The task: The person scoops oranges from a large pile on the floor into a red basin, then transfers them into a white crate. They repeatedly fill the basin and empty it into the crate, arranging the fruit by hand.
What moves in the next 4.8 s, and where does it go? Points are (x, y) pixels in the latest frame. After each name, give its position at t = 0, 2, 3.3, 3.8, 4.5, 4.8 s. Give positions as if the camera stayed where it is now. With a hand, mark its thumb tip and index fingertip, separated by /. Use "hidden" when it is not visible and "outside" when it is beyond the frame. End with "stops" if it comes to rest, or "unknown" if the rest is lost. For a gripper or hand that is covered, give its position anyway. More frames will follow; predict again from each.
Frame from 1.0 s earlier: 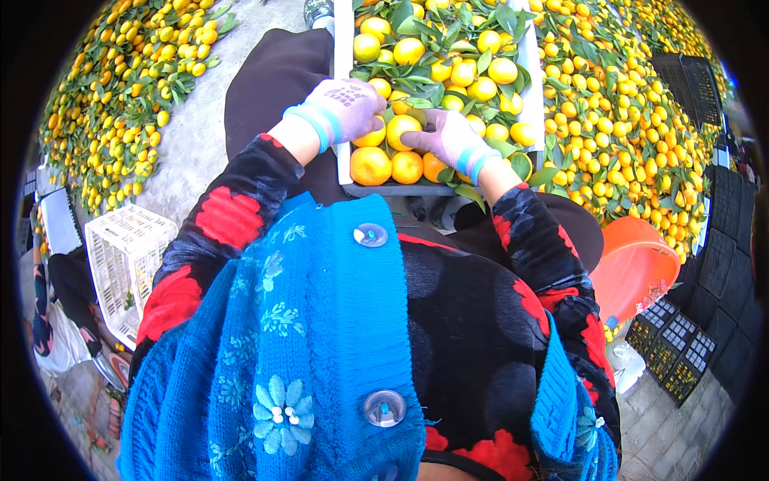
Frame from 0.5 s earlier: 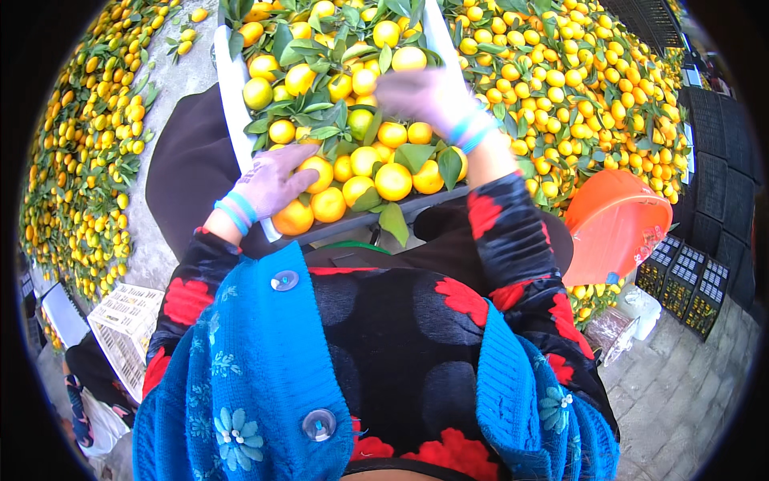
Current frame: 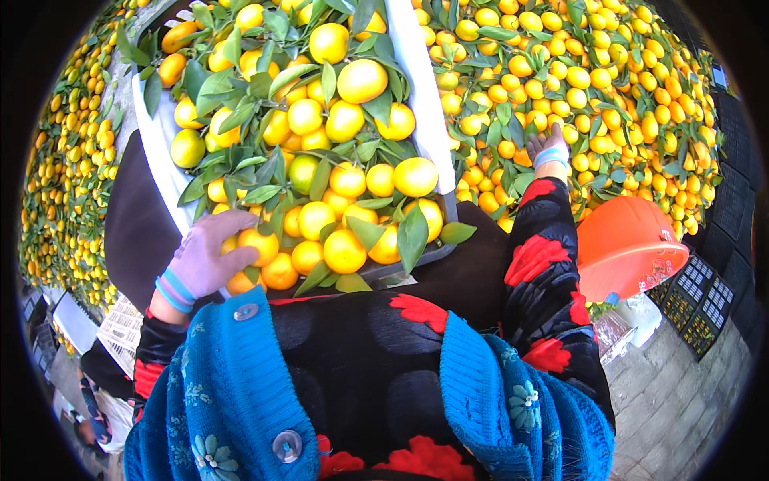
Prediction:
orange: (257, 245) (293, 236) (289, 241) stops
left hand: (248, 255)/(249, 222) (285, 230)/(282, 197) (292, 244)/(296, 201) (294, 257)/(295, 209) (303, 237)/(301, 186) (305, 239)/(306, 186)
right hand: (556, 122)/(548, 132) (536, 95)/(537, 78) (464, 161)/(472, 149) (464, 154)/(481, 148) (320, 199)/(319, 138) (339, 206)/(347, 157)

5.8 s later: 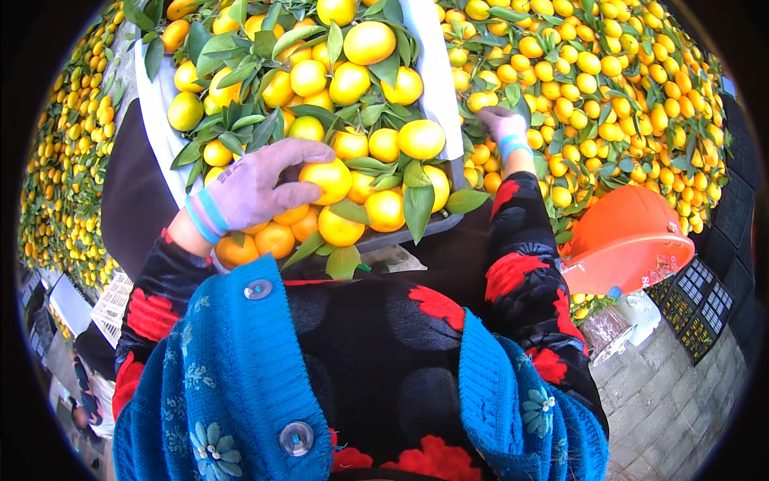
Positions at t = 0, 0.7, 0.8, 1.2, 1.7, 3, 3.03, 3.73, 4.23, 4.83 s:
orange: (324, 180) (324, 184) (325, 184) (327, 179) (329, 172) (340, 177) (340, 176) (330, 176) stops
orange: hidden hidden hidden hidden (502, 147) (382, 157) (381, 158) (379, 169) stops
left hand: (313, 195)/(323, 156) (309, 203)/(322, 164) (311, 202)/(323, 162) (319, 193)/(327, 154) (322, 178)/(333, 140) (368, 161)/(370, 127) (370, 162)/(369, 126) (356, 178)/(356, 113) (359, 191)/(354, 122) (373, 172)/(365, 109)
right hand: (485, 114)/(487, 111) (483, 129)/(499, 115) (484, 135)/(497, 117) (473, 151)/(488, 127) (510, 147)/(511, 137) (398, 166)/(386, 132) (398, 167)/(385, 133) (497, 108)/(503, 93) (477, 119)/(492, 111) (444, 70)/(442, 42)

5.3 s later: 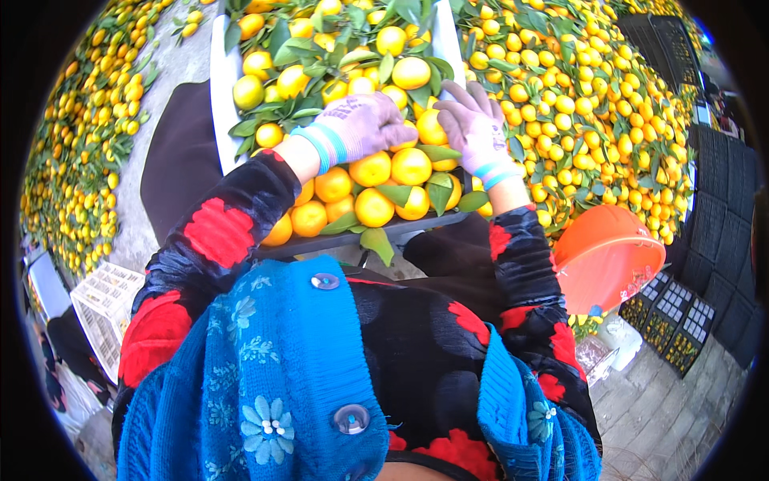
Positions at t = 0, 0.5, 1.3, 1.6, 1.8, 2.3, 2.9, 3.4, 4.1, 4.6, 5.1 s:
large orange: hidden hidden (508, 97) (470, 95) (434, 115) (462, 83) (427, 87) (431, 90) stops
yellowish orange: (411, 73) (411, 73) (411, 73) (411, 73) (411, 73) (411, 73) (411, 73) (416, 56) (426, 64) stops
yellowish orange: hidden hidden hidden hidden hidden hidden hidden hidden hidden (509, 83) (428, 35)
left hand: (407, 136)/(398, 118) (415, 124)/(411, 120) (417, 125)/(413, 120) (423, 122)/(418, 116) (413, 129)/(413, 110) (425, 123)/(419, 120) (418, 114)/(414, 114) (422, 66)/(424, 42) (429, 67)/(408, 46) (428, 72)/(403, 42) (441, 74)/(400, 35)
right hand: (440, 117)/(438, 107) (519, 123)/(520, 121) (526, 102)/(506, 92) (477, 81)/(469, 95) (448, 77)/(460, 92) (453, 93)/(467, 66) (424, 87)/(436, 56) (410, 104)/(448, 53) (496, 88)/(504, 81) (507, 83)/(515, 78) (429, 31)/(427, 25)

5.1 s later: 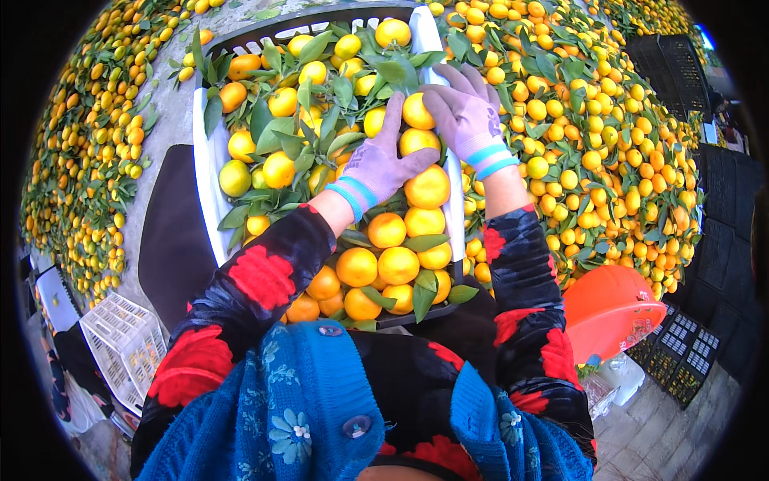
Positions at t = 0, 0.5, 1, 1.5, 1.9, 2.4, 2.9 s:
yellowish orange: hidden hidden (541, 82) (406, 81) stops
left hand: (435, 154)/(393, 100) (428, 162)/(391, 108) (434, 165)/(400, 111) (427, 145)/(396, 105) (400, 115)/(377, 86) (404, 40)/(372, 26) (379, 62)/(399, 31)
right hand: (424, 100)/(422, 90) (541, 97)/(547, 107) (534, 81)/(545, 83) (411, 94)/(409, 69) (414, 95)/(410, 73) (411, 101)/(410, 76) (410, 103)/(408, 76)

